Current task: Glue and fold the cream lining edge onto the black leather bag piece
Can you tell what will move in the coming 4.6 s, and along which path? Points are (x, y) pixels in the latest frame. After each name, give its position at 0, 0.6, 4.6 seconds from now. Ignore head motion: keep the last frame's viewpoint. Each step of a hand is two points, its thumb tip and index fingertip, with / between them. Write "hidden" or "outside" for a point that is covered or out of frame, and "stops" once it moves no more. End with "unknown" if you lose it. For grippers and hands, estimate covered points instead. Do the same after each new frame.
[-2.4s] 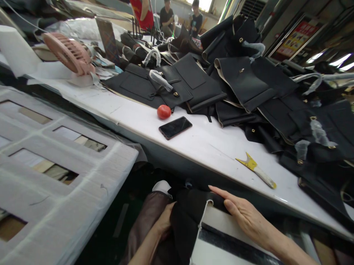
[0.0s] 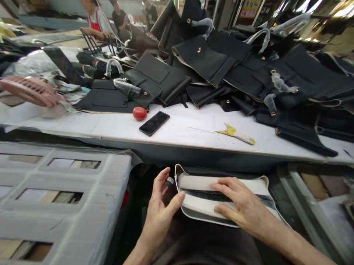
black leather bag piece with cream lining: (224, 200) (232, 206) (218, 194)
left hand: (178, 190)/(166, 171) (197, 217)/(193, 186) (272, 225)/(286, 223)
right hand: (218, 204)/(212, 188) (218, 210)/(213, 191) (288, 183)/(275, 192)

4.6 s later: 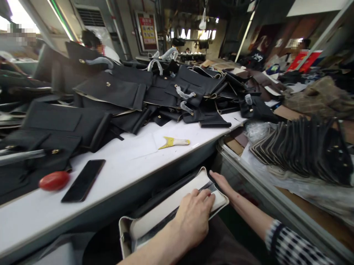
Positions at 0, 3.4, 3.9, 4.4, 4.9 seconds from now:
black leather bag piece with cream lining: (173, 213) (156, 208) (160, 215) (167, 215) (171, 215)
right hand: (212, 166)/(211, 174) (145, 226)/(130, 216) (152, 241)/(133, 230) (153, 244)/(132, 234) (149, 213)/(143, 186)

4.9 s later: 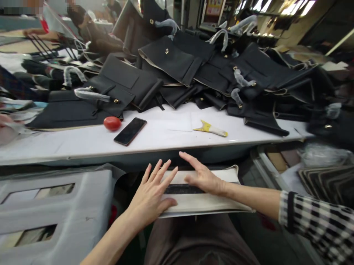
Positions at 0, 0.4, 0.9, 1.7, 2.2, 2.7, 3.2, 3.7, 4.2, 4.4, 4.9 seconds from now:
left hand: (170, 196)/(178, 170) (190, 208)/(218, 207) (231, 204)/(237, 209) (236, 212)/(245, 215) (243, 214)/(249, 213) (210, 203)/(221, 195) (196, 208)/(202, 196) (182, 217)/(190, 214) (154, 211)/(157, 204) (143, 199)/(143, 199) (153, 184)/(167, 180)
right hand: (186, 178)/(181, 154) (248, 179)/(245, 168) (256, 201)/(252, 204) (263, 206)/(256, 224) (272, 198)/(262, 208) (246, 182)/(242, 171) (216, 202)/(208, 183) (214, 175)/(207, 167) (180, 198)/(172, 178) (182, 192)/(173, 173) (164, 207)/(154, 186)

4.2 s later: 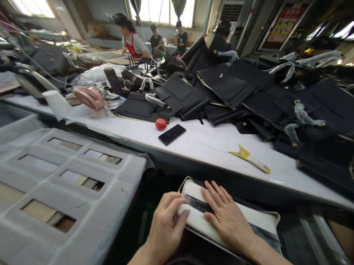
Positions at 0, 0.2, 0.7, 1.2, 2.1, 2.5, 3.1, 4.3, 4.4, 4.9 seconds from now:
black leather bag piece with cream lining: (228, 219) (225, 215) (223, 214) (221, 211) (223, 215) (222, 212) (223, 213) (227, 218) stops
left hand: (185, 212)/(188, 206) (175, 196)/(173, 197) (180, 187)/(191, 190) (176, 192)/(185, 189) (180, 190)/(187, 187) (175, 191)/(178, 186) (187, 200)/(185, 178) (189, 205)/(198, 195) (189, 206)/(198, 196) (199, 196)/(196, 194)
right hand: (204, 214)/(201, 190) (207, 208)/(205, 186) (188, 213)/(184, 190) (190, 210)/(181, 193) (189, 210)/(183, 192) (188, 212)/(183, 193) (197, 210)/(194, 183) (200, 231)/(201, 207) (200, 229)/(200, 208) (201, 220)/(195, 205)

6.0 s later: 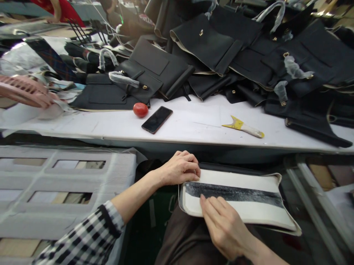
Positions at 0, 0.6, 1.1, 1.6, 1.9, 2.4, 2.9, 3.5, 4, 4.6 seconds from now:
black leather bag piece with cream lining: (235, 197) (233, 211) (228, 210) (225, 214) (229, 214) (234, 212) (245, 205) (243, 200) (244, 203) (241, 203)
left hand: (199, 181)/(199, 179) (198, 183)/(198, 179) (197, 180)/(196, 176) (196, 180)/(195, 175) (196, 181)/(195, 177) (214, 184)/(219, 185) (234, 193)/(245, 194) (248, 194)/(268, 201) (246, 191)/(266, 200) (277, 221)/(286, 219)
right hand: (211, 216)/(200, 202) (197, 213)/(200, 185) (193, 204)/(185, 193) (192, 206)/(180, 203) (189, 214)/(180, 203) (186, 227)/(187, 203) (258, 245)/(252, 229) (271, 226)/(258, 209) (278, 241)/(258, 218) (265, 244)/(260, 221)

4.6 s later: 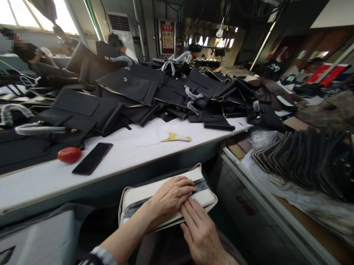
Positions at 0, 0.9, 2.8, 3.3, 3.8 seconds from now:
black leather bag piece with cream lining: (168, 199) (173, 195) (149, 201) (159, 193) (151, 195)
left hand: (193, 199)/(199, 194) (190, 194)/(194, 187) unknown
right hand: (187, 224)/(181, 206) (184, 180)/(179, 168) (129, 221)/(115, 210) stops

